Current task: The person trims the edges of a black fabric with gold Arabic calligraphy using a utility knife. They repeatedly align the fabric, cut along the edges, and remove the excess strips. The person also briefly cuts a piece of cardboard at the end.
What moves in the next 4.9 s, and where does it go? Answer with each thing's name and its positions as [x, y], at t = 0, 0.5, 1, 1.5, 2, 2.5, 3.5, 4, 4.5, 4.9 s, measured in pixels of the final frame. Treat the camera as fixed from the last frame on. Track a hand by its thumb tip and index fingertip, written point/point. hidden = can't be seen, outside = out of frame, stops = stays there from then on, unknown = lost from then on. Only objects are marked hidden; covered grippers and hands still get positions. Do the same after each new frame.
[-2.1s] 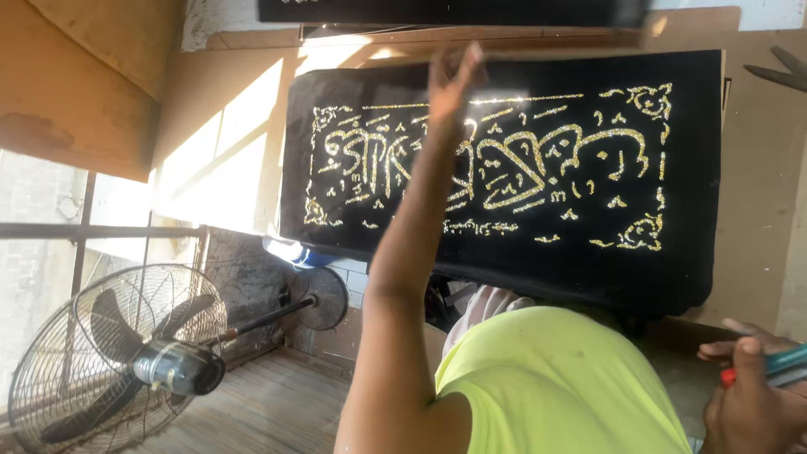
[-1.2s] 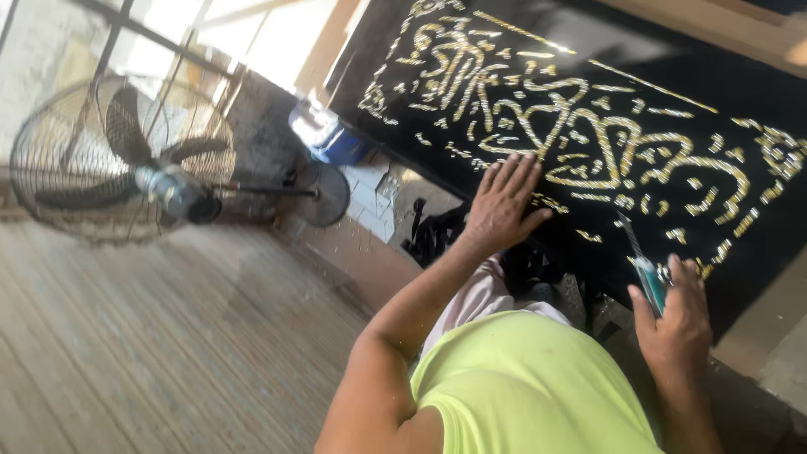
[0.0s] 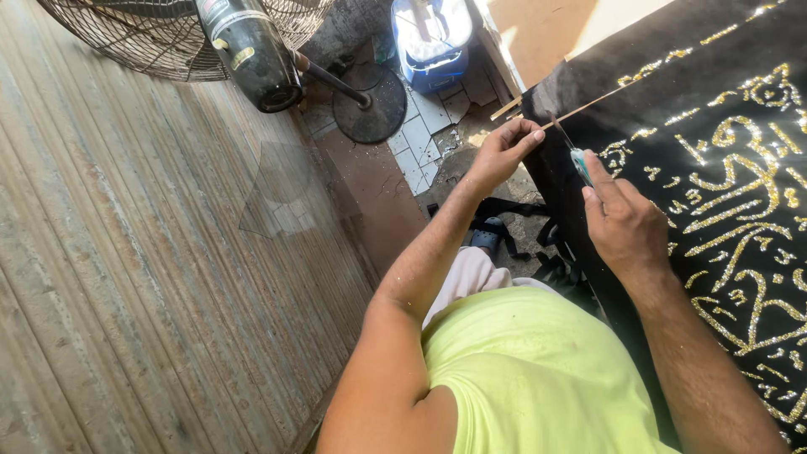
teal utility knife: [579, 161] [560, 152] [626, 258] [588, 200] [666, 381] outside outside outside outside [754, 364]
black calligraphy panel with cardboard backing: [738, 252] [738, 255] [732, 280] [732, 280] [732, 280] [732, 280] [736, 268] [772, 255] [669, 296] [742, 308]
black fabric strip: hidden hidden [557, 187] [556, 181] [551, 253] [500, 270] hidden hidden hidden hidden
left hand: [540, 136]/[542, 135] [545, 138]/[538, 136] [532, 141]/[526, 141] [519, 139]/[514, 141] [453, 134]/[451, 138] [437, 199]/[417, 189] [643, 280]/[635, 253] [647, 342]/[640, 299] [478, 161]/[473, 148] [568, 165]/[567, 151]
right hand: [587, 192]/[590, 153] [574, 187]/[562, 155] [634, 292]/[628, 254] [601, 233]/[592, 203] [683, 425]/[675, 389] outside outside outside outside outside

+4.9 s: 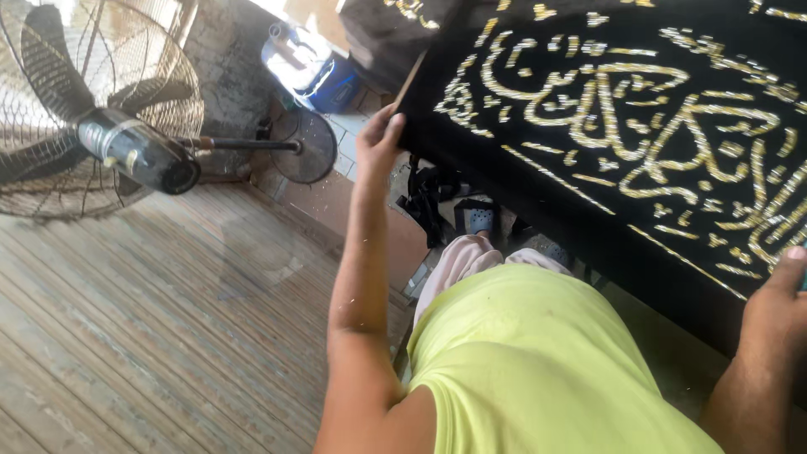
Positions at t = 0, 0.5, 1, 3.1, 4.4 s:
teal utility knife: [615, 191] [436, 132] [405, 125] [789, 418] outside
black calligraphy panel with cardboard backing: [656, 145] [637, 130] [622, 110] [649, 143] [661, 106]
left hand: [397, 116]/[398, 105] [387, 105]/[393, 103] [386, 106]/[391, 106] [476, 183]/[450, 173] [599, 172]/[597, 175]
right hand: [785, 255]/[770, 252] [455, 152]/[442, 125] [423, 143]/[398, 127] [783, 436]/[804, 424] outside

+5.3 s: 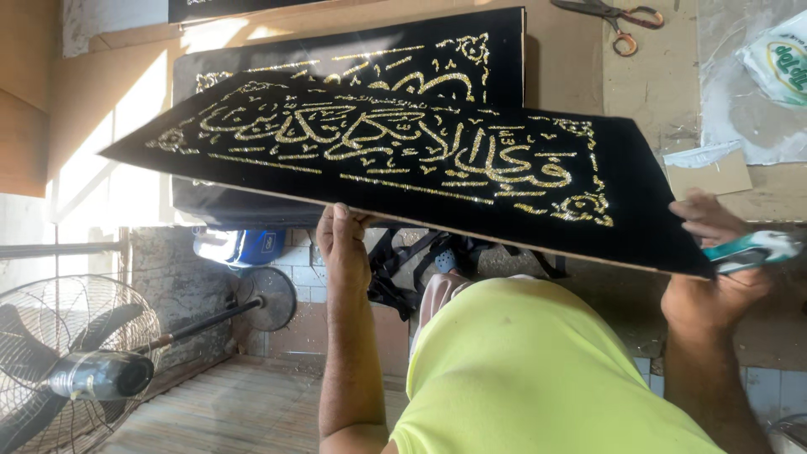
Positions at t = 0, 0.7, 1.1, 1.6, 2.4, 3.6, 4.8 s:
teal utility knife: [754, 250] outside [722, 176] [659, 174] [694, 117] [647, 89] [647, 189]
black calligraphy panel with cardboard backing: [410, 154] [495, 128] [484, 116] [476, 125] [467, 135] [467, 136] [455, 147]
left hand: [345, 207]/[363, 202] [421, 84]/[372, 49] [495, 25]/outside [629, 144]/[644, 66] [624, 151]/[647, 62] [621, 147]/[644, 65] [615, 154]/[639, 64]
right hand: [675, 231]/[693, 234] [763, 210]/[803, 188] [678, 193]/[694, 197] [633, 186]/[643, 193] [695, 126]/[685, 140] [641, 102]/[655, 71] [645, 196]/[651, 168]

